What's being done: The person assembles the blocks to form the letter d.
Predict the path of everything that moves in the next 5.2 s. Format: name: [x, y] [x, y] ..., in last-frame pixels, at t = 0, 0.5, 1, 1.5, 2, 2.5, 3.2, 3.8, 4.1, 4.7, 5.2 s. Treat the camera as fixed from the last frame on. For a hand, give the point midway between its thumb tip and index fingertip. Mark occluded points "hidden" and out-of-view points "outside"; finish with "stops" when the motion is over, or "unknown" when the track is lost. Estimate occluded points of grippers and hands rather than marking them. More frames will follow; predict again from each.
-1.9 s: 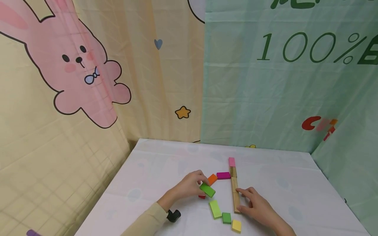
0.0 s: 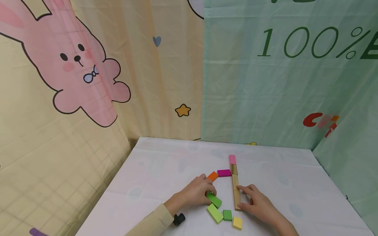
green rectangular block: [214, 200] [211, 204] [208, 205] [207, 205] [206, 206] [206, 206] [211, 210] stops
left hand: [213, 202] [211, 206] [208, 207] [207, 207] [206, 206] [208, 208] [212, 215] [215, 224] [214, 225] [216, 221] [220, 211]

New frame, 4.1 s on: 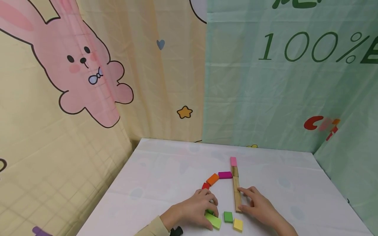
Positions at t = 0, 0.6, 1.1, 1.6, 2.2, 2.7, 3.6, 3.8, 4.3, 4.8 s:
light lime rectangular block: [213, 221] [215, 217] [218, 208] [222, 201] [223, 203] [225, 205] [226, 210] [226, 211] [225, 213] [225, 214]
left hand: [215, 226] [217, 222] [221, 212] [225, 205] [226, 206] [225, 208] [226, 212] [226, 213] stops

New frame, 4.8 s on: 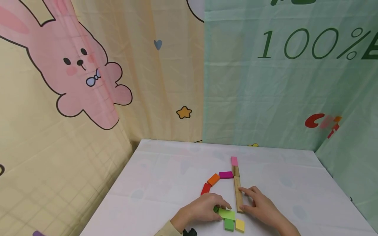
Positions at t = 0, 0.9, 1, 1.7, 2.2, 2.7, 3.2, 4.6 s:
right hand: [238, 200] [238, 200] [237, 199] [237, 199] [239, 205] [239, 205] [241, 207] [235, 227]

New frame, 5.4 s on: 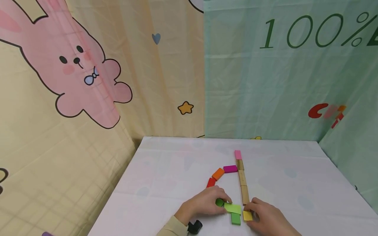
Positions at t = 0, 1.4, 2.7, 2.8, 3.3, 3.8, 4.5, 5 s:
right hand: [244, 221] [242, 216] [241, 215] [240, 216] [236, 220] [234, 224] [235, 227] [236, 228]

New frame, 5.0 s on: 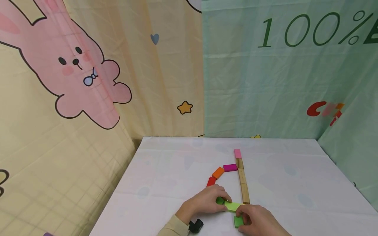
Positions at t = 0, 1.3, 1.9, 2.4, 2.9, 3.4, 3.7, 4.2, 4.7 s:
green square block: [239, 222] [239, 222] [238, 222] [239, 218] [242, 212] [249, 207] [254, 205] [256, 208] [253, 209]
right hand: [237, 226] [236, 226] [236, 226] [237, 221] [239, 217] [248, 212] [253, 210] stops

